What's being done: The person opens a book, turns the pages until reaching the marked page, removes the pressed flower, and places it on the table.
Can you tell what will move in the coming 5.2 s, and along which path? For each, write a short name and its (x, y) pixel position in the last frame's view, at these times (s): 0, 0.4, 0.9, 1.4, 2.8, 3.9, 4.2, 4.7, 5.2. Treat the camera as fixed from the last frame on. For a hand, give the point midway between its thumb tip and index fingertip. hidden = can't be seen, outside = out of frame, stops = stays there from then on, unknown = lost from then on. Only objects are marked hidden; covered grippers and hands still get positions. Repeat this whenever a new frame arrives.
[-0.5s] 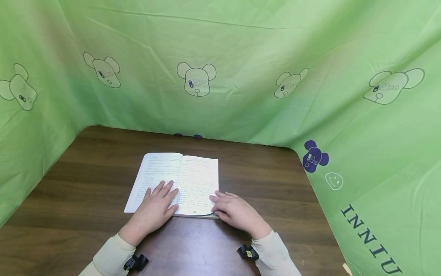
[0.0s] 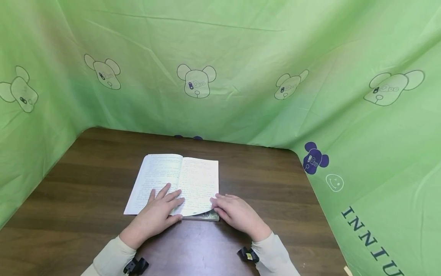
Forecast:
left hand: (195, 208) (195, 208) (188, 191) (188, 190) (187, 197) (197, 211) (197, 210) (193, 197) (184, 188)
right hand: (227, 209) (225, 204) (227, 197) (221, 211) (225, 213) (225, 204) (224, 202) (227, 195) (221, 211)

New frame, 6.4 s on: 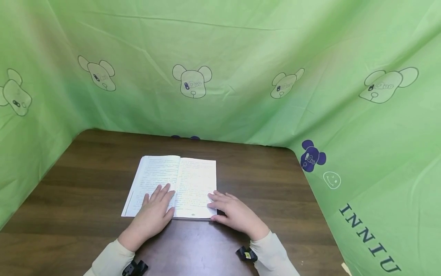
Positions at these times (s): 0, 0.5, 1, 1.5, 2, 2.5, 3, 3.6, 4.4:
left hand: (185, 200) (190, 205) (195, 212) (192, 201) (181, 187) (183, 189) (185, 198) (184, 199) (194, 214)
right hand: (222, 212) (227, 216) (225, 207) (225, 197) (219, 211) (220, 213) (222, 213) (222, 214) (226, 209)

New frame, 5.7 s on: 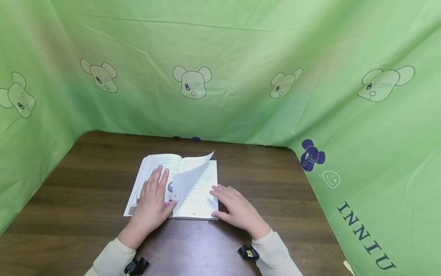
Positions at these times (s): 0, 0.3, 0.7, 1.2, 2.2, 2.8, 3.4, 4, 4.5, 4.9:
left hand: (184, 187) (183, 188) (185, 191) (184, 197) (187, 199) (194, 210) (192, 205) (183, 186) (185, 190) (184, 196)
right hand: (223, 203) (222, 207) (223, 209) (222, 210) (225, 208) (225, 202) (227, 193) (221, 210) stops

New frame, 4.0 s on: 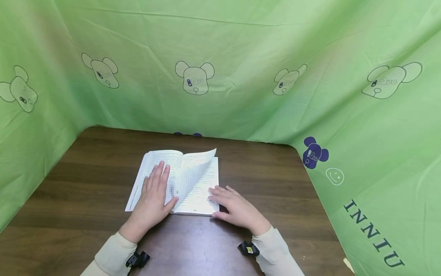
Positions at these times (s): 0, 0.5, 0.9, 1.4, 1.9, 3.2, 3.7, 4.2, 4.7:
left hand: (185, 183) (187, 187) (186, 193) (184, 193) (186, 194) (196, 205) (194, 202) (187, 187) (183, 185)
right hand: (223, 207) (223, 209) (224, 208) (225, 210) (227, 211) (224, 198) (228, 194) (227, 193) (223, 206)

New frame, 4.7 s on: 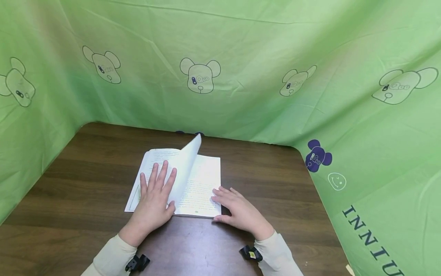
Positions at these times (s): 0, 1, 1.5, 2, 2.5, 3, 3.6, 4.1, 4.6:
left hand: (185, 186) (186, 194) (189, 197) (195, 205) (198, 209) (198, 207) (196, 204) (192, 190) (190, 185)
right hand: (225, 208) (225, 209) (227, 213) (229, 210) (227, 203) (226, 202) (229, 193) (229, 194) (220, 207)

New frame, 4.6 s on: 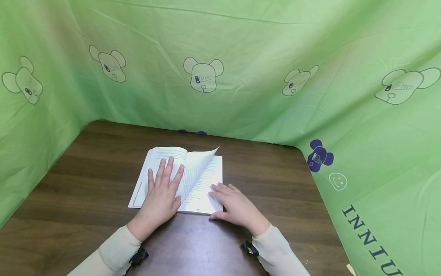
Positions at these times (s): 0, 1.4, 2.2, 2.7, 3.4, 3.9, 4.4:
left hand: (192, 182) (189, 191) (193, 195) (198, 201) (197, 199) (192, 181) (193, 184)
right hand: (221, 205) (226, 209) (229, 208) (229, 203) (227, 192) (228, 192) (224, 199)

